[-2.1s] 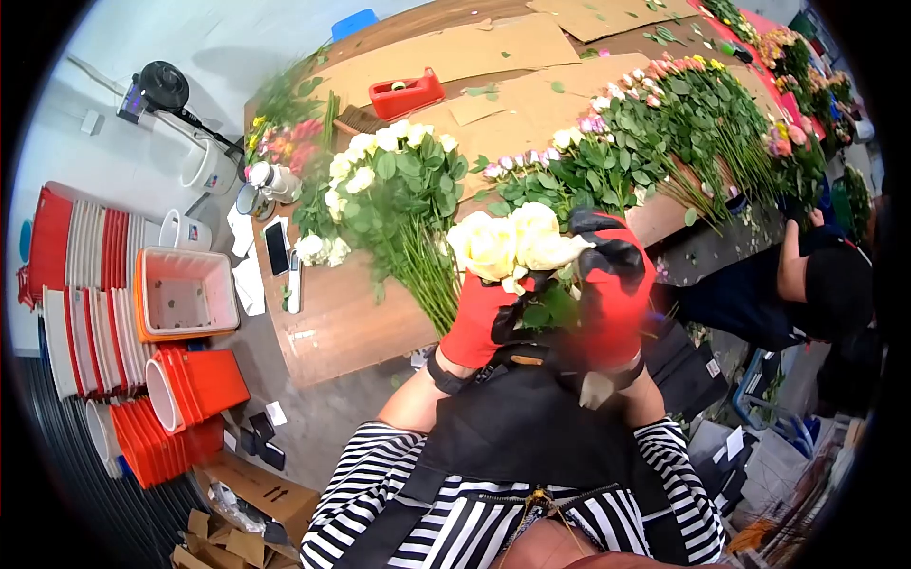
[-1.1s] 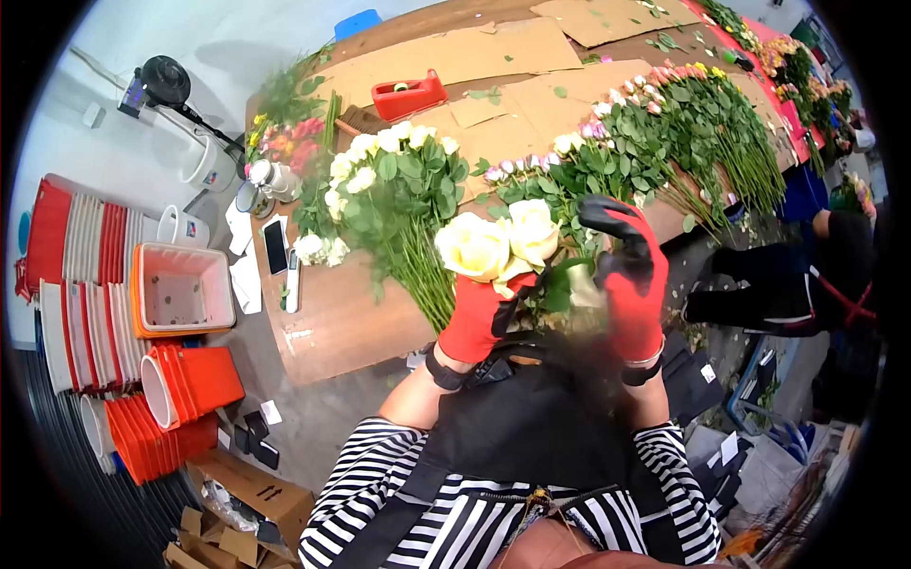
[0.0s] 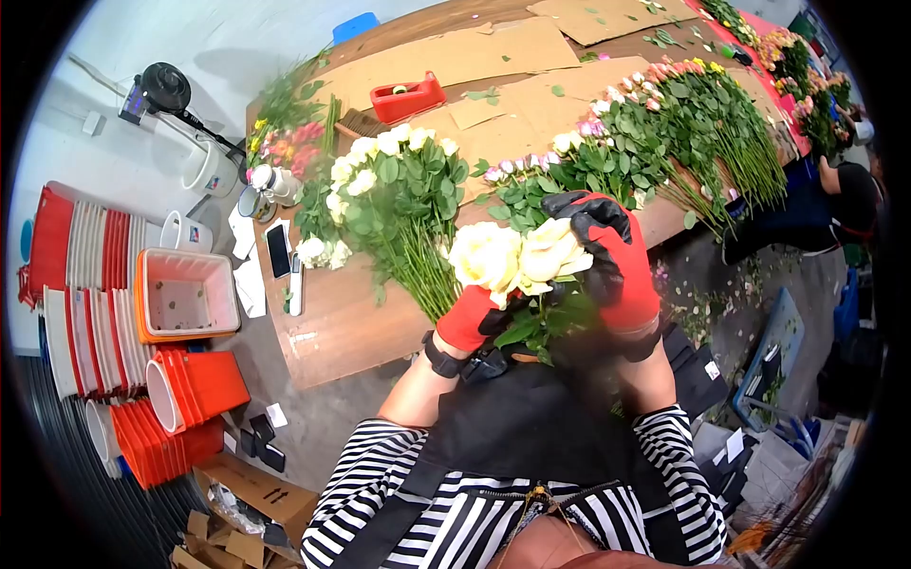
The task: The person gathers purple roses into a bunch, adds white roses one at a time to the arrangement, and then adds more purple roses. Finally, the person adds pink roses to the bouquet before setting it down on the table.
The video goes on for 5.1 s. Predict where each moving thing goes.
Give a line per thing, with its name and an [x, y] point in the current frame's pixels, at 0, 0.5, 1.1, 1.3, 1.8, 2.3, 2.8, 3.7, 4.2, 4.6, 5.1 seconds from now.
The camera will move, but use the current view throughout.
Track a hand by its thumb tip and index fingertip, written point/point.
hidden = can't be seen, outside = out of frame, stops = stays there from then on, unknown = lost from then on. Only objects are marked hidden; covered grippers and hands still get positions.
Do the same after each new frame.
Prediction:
bouquet with white roses: [520, 267] [505, 247] [541, 230] [541, 233] [542, 234] [525, 243] [520, 247] [350, 295] [340, 297] [373, 250] [375, 205]
single white rose: hidden hidden hidden hidden hidden hidden hidden hidden [441, 180] [471, 142] [428, 204]
left hand: [525, 291]/[524, 243] [513, 279]/[514, 247] [555, 265]/[537, 207] [546, 270]/[546, 231] [542, 276]/[545, 259] [529, 260]/[499, 223] [538, 271]/[526, 238] [369, 300]/[370, 282] [349, 285]/[361, 277] [372, 233]/[386, 215] [393, 235]/[392, 210]
right hand: [586, 232]/[568, 213] [675, 299]/[610, 282] [554, 261]/[585, 205] [559, 257]/[586, 206] [604, 242]/[604, 217] [606, 298]/[608, 260] [627, 259]/[620, 224] [509, 285]/[507, 266] [454, 232]/[455, 224] [498, 222]/[487, 221] [500, 300]/[493, 280]

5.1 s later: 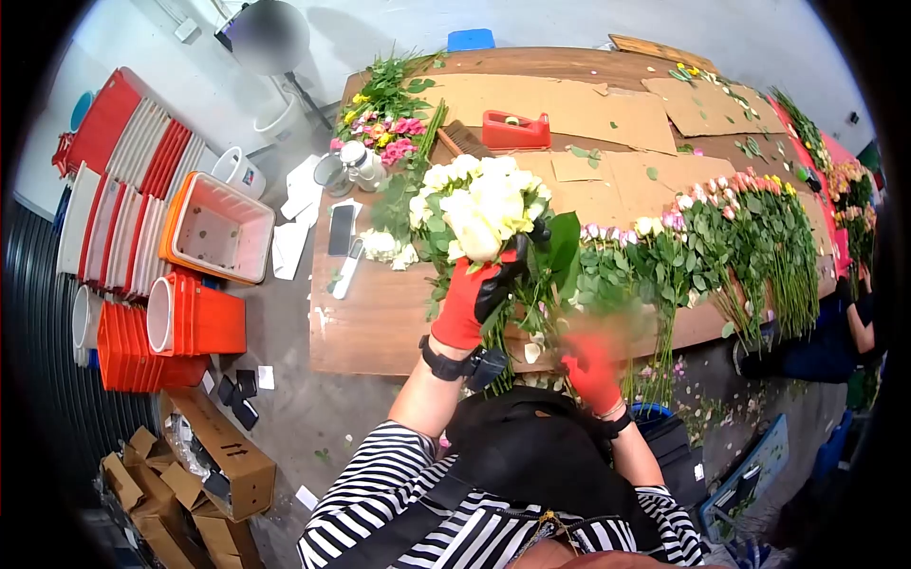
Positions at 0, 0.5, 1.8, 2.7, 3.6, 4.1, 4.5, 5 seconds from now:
bouquet with white roses: [501, 239] [550, 307] [579, 307] [580, 328] [565, 326] [470, 295] [479, 301] [478, 302]
left hand: [507, 274]/[517, 251] [552, 322]/[554, 283] [587, 338]/[599, 316] [571, 352]/[579, 317] [556, 327]/[580, 307] [450, 274]/[470, 254] [474, 292]/[476, 262] [472, 285]/[476, 268]
right hand: [565, 359]/[565, 339] [618, 338]/[641, 289] [655, 341]/[656, 319] [736, 359]/[694, 332] [695, 322]/[682, 310] [645, 334]/[649, 321] [592, 351]/[600, 340] [612, 342]/[634, 323]

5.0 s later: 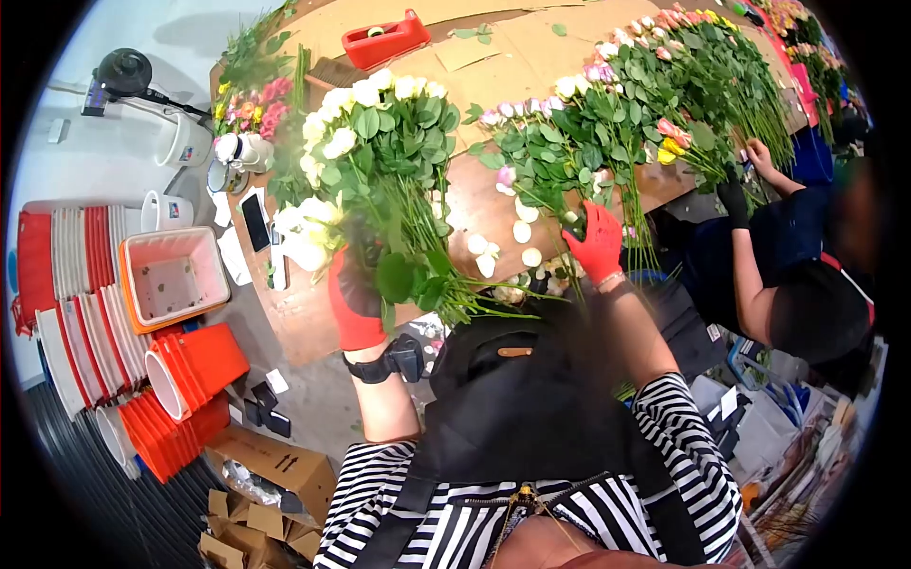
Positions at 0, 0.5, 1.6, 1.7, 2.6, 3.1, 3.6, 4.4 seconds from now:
bouquet with white roses: [373, 259] [378, 245] [400, 234] [401, 231] [444, 171] [490, 240] [500, 240] [509, 261]
bunch of purple roses: [541, 164] [552, 164] [547, 122] [552, 115] [523, 154] [547, 222] [550, 223] [556, 260]
left hand: [356, 244]/[357, 220] [376, 233]/[373, 211] [385, 212]/[399, 195] [386, 207]/[405, 193] [457, 217]/[461, 188] [501, 265]/[495, 232] [456, 272]/[457, 243] [467, 271]/[486, 240]
right hand: [567, 231]/[586, 203] [589, 229]/[594, 209] [571, 178]/[580, 161] [574, 170]/[586, 154] [565, 249]/[569, 223] [566, 277]/[565, 256] [570, 283]/[564, 270] [560, 278]/[561, 253]

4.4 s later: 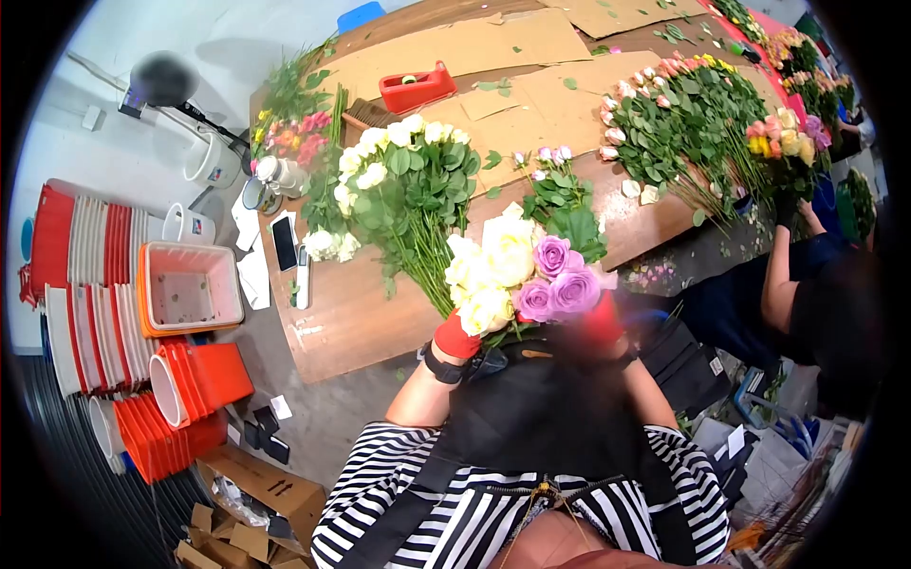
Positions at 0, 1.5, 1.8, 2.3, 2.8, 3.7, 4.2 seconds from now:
bouquet with white roses: [520, 277] [561, 173] [641, 140] [665, 144] [660, 151] stops
small bunch of purple roses: [561, 196] [561, 196] [561, 196] [561, 196] [561, 196] [578, 187] [564, 216]
left hand: [484, 280]/[500, 256] [527, 138]/[540, 137] [570, 156]/[579, 150] [499, 245]/[512, 237] [453, 275]/[451, 268] [471, 258]/[470, 248] [527, 203]/[535, 185]
right hand: [565, 301]/[566, 279] [623, 310]/[626, 269] [659, 255]/[670, 238] [660, 223]/[673, 219] [560, 236]/[562, 214] [596, 222]/[607, 211] [598, 258]/[606, 238]

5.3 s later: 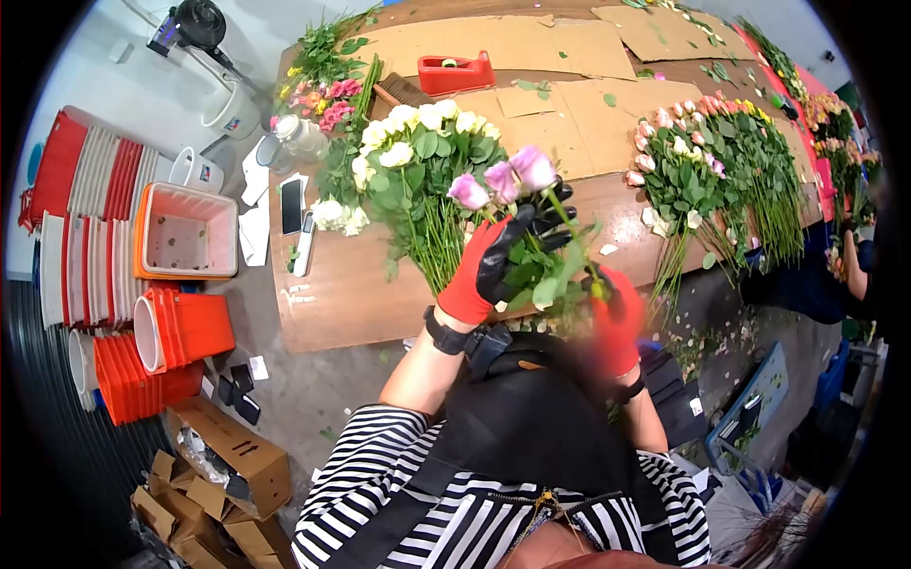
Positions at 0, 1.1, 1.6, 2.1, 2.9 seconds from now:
small bunch of purple roses: [534, 228] [571, 295] [552, 250] [609, 190] [593, 197]
left hand: [534, 264]/[534, 213] [573, 313]/[585, 277] [564, 258]/[574, 219] [482, 280]/[480, 266] [412, 254]/[398, 242]
right hand: [595, 297]/[598, 270] [569, 349]/[580, 310] [587, 328]/[592, 312] [617, 238]/[627, 231] [484, 261]/[492, 232]

